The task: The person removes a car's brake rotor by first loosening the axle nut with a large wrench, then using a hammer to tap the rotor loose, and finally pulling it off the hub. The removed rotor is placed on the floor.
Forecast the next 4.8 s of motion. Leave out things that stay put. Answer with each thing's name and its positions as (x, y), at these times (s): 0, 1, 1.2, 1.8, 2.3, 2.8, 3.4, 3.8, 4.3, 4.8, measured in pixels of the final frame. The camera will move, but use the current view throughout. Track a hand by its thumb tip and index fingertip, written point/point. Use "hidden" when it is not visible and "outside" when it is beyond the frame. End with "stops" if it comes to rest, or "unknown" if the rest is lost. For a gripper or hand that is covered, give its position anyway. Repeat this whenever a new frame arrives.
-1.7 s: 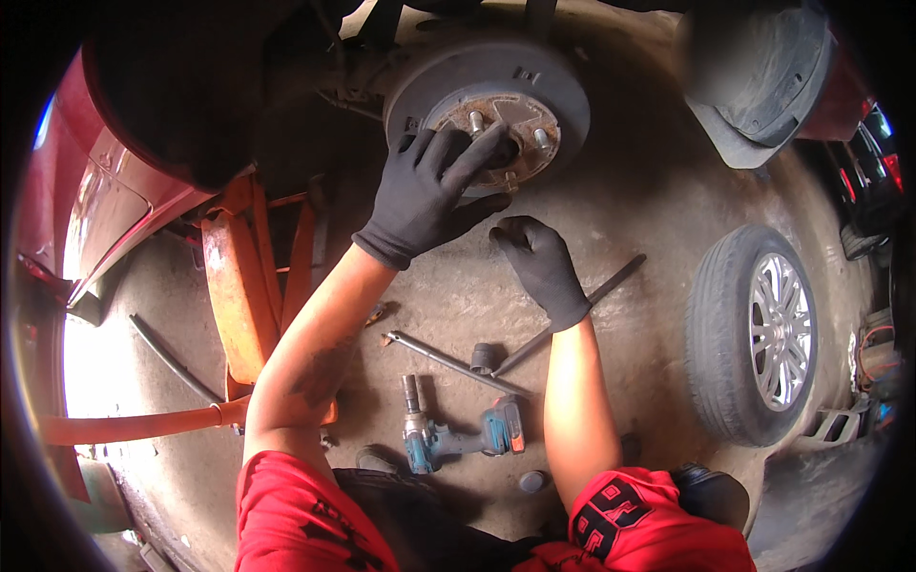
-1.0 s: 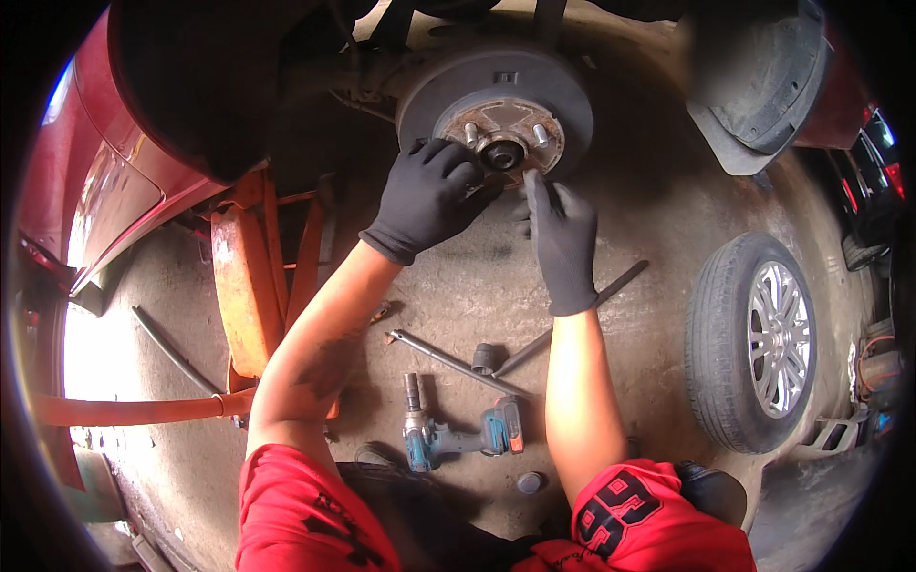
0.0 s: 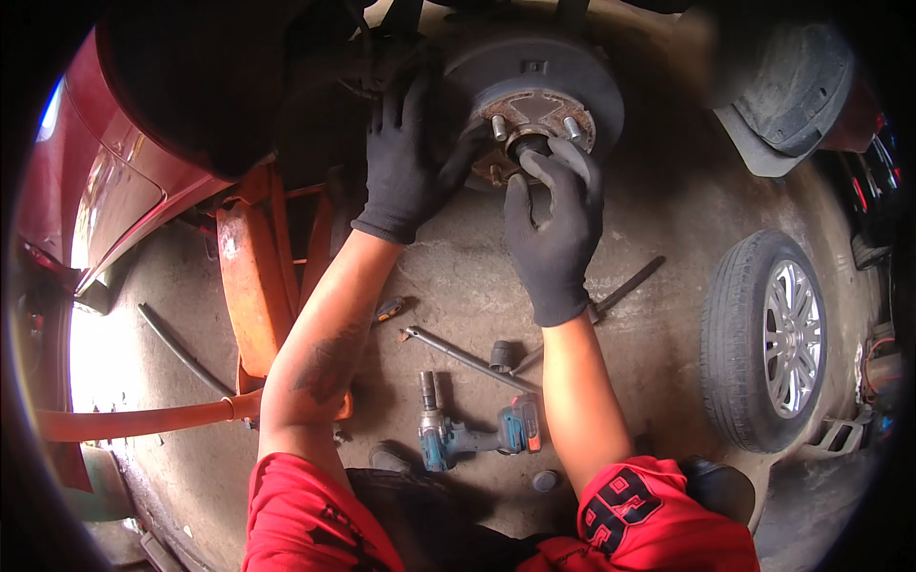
gray brake drum with wheel studs: (528, 112) (531, 112) (525, 109) (526, 112) (524, 113) (521, 113) (523, 130) (525, 131) (525, 140) (517, 239)
small dark axle nut: (532, 150) (535, 149) (528, 148) (531, 151) (498, 237) (459, 343) stops
left hand: (482, 135)/(434, 66) (482, 134)/(438, 64) (477, 136)/(434, 64) (474, 135)/(433, 68) (453, 120)/(430, 117) (506, 157)/(527, 184) (512, 197)/(519, 221) (509, 190)/(517, 227) (518, 192)/(526, 234) (532, 304)/(535, 333)
right hand: (519, 160)/(545, 150) (523, 167)/(535, 153) (510, 179)/(514, 164) (522, 165)/(548, 151) (487, 241)/(501, 230) (564, 105)/(545, 151) (571, 141)/(560, 183) (570, 137)/(556, 168) (577, 126)/(569, 167) (535, 254)/(537, 253)

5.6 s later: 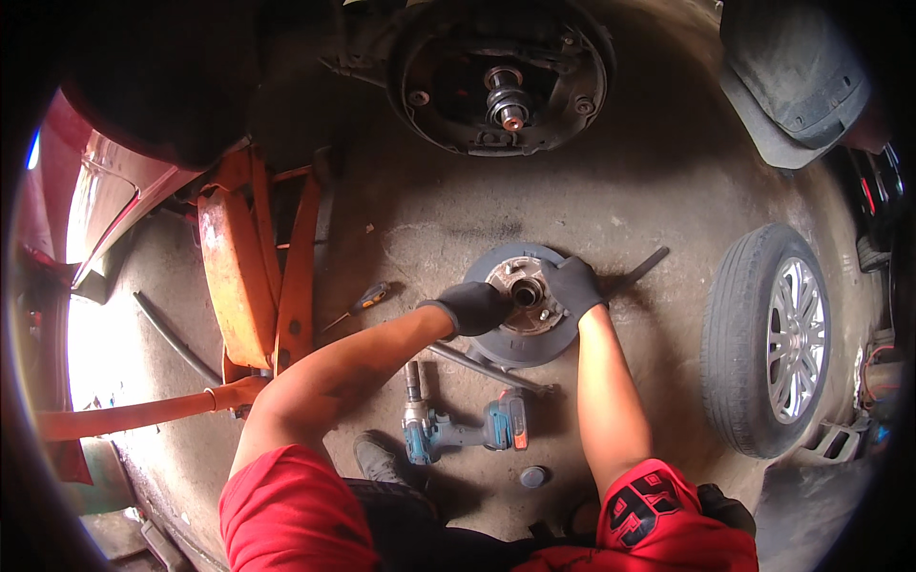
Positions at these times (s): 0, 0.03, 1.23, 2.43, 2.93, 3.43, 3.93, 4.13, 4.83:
shiny metal bearing ring: (508, 109) (508, 109) (520, 108) (549, 152) (558, 195) (450, 253) (477, 220) (481, 217) (473, 229)
left hand: (518, 304)/(505, 308) (517, 304)/(504, 305) (511, 302)/(502, 298) (511, 304)/(499, 299) (475, 273)/(449, 286) (406, 275)/(386, 287) (394, 276)/(376, 291) (394, 282)/(373, 296) (386, 287)/(380, 281)
right hand: (542, 262)/(552, 271) (541, 264)/(553, 271) (472, 122)/(536, 79) (510, 149)/(539, 134) (598, 163)/(503, 177) (433, 281)/(415, 249) (450, 250)/(457, 207) (460, 239)/(463, 208) (451, 249)/(452, 225)

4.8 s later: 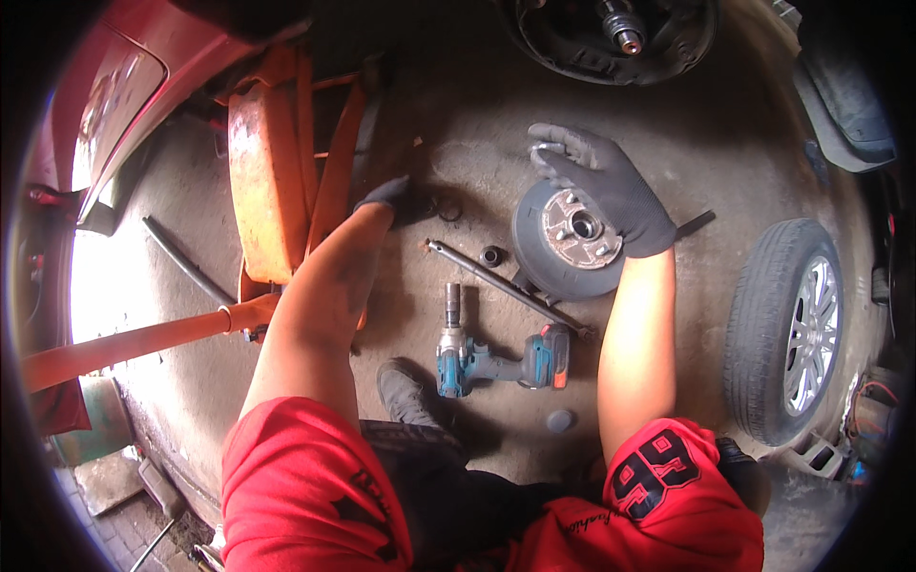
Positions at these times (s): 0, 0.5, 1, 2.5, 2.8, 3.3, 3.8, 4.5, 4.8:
gray brake drum with wheel studs: (571, 237) (571, 237) (572, 238) (535, 194) (506, 153) (447, 154) (433, 148) (472, 133) (514, 148)
left hand: (429, 205)/(422, 200) (419, 234)/(407, 226) (473, 207)/(457, 202) (518, 239)/(541, 198) (488, 178)/(485, 131) (396, 179)/(402, 182) (382, 151)/(368, 152) (454, 102)/(442, 85) (544, 107)/(535, 85)
right hand: (539, 160)/(534, 139) (558, 158)/(573, 140) (620, 213)/(628, 227) (584, 204)/(568, 205) (588, 101)/(569, 115) (647, 120)/(617, 129) (685, 107)/(646, 106) (698, 108)/(656, 105) (753, 119)/(706, 104)

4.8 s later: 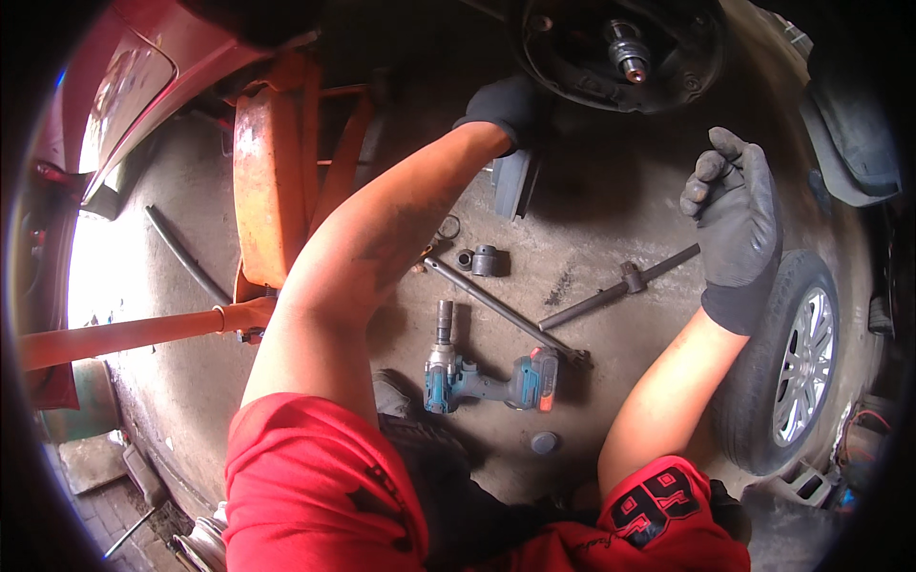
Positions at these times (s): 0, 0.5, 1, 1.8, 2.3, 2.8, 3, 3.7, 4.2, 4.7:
gray brake drum with wheel studs: (515, 169) (453, 169) (438, 182) (440, 179) (439, 176) (438, 170) (437, 165) (454, 175) (449, 179) (434, 178)
left hand: (549, 129)/(542, 106) (416, 162)/(403, 155) (389, 192)/(386, 189) (403, 193)/(388, 182) (386, 228)/(376, 229) (369, 199)/(365, 197) (369, 201)/(368, 196) (433, 186)/(428, 180) (419, 192)/(414, 182) (375, 184)/(370, 171)
right hand: (758, 153)/(711, 136) (740, 136)/(690, 121) (750, 150)/(713, 136) (726, 137)/(686, 130) (586, 186)/(575, 180) (679, 208)/(678, 216) (651, 185)/(650, 184) (618, 144)/(612, 141) (560, 159)/(563, 129) (682, 239)/(685, 209)

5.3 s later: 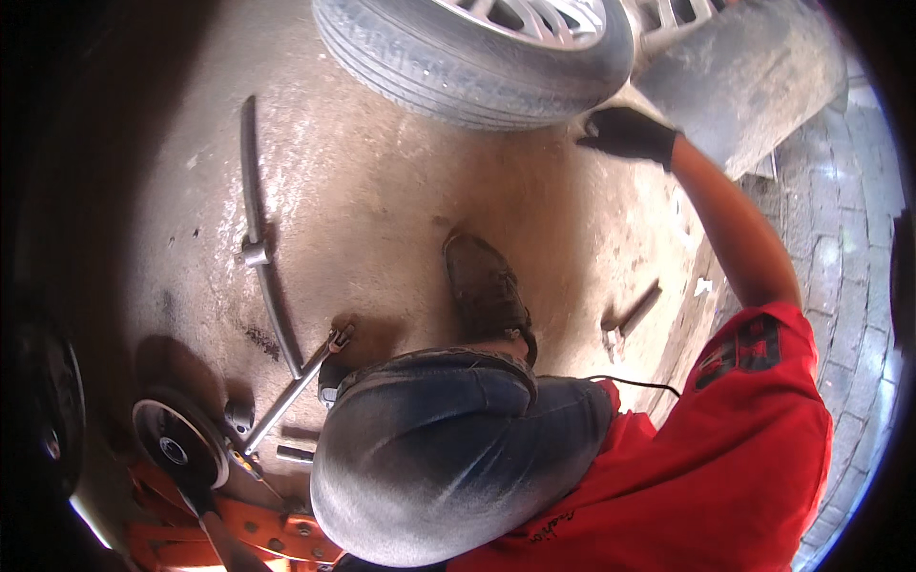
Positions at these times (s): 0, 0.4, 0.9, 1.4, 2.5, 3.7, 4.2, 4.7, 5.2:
gray brake drum with wheel studs: (180, 442) (177, 456) (190, 425) (190, 414) (167, 465) stops
short sledgehammer: (627, 317) (630, 307) hidden hidden (225, 401) hidden hidden hidden hidden
left hand: (189, 437)/(181, 435) (180, 446)/(171, 443) (196, 452)/(188, 455) (199, 456)/(196, 455) unknown
right hand: (582, 153)/(592, 135) (631, 328)/(638, 321) (602, 242)/(603, 230) (547, 175)/(542, 159) (275, 264)/(300, 247) (94, 339)/(60, 294) (66, 335)/(37, 307) unknown

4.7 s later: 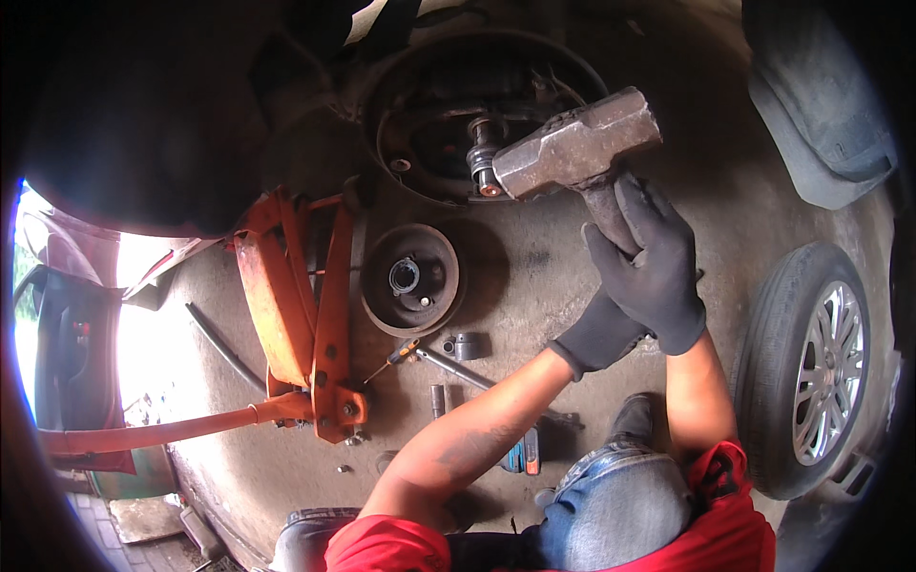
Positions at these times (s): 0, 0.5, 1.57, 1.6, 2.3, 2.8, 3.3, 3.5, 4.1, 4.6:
short sledgehammer: (587, 164) (685, 158) (678, 170) (678, 168) (629, 155) (634, 219) (593, 231) stops
long steel breaker bar: (465, 375) (465, 375) (465, 375) (465, 375) (465, 375) (465, 375) (465, 375) (465, 375) (462, 377) (601, 229)
left hand: (666, 319)/(669, 279) (528, 216)/(480, 171) (515, 172)/(494, 137) (516, 170)/(495, 134) (376, 136)/(343, 113) (393, 84)/(386, 47) (382, 88)/(377, 59) (385, 91)/(375, 53) (407, 112)/(381, 64) (397, 130)/(377, 90)
right hand: (608, 228)/(629, 183) (657, 223)/(697, 183) (660, 233)/(694, 195) (661, 232)/(694, 194) (637, 214)/(666, 177) (648, 256)/(673, 219) (616, 248)/(619, 225) (567, 309)/(567, 289) (510, 398)/(508, 389) (614, 293)/(605, 313)

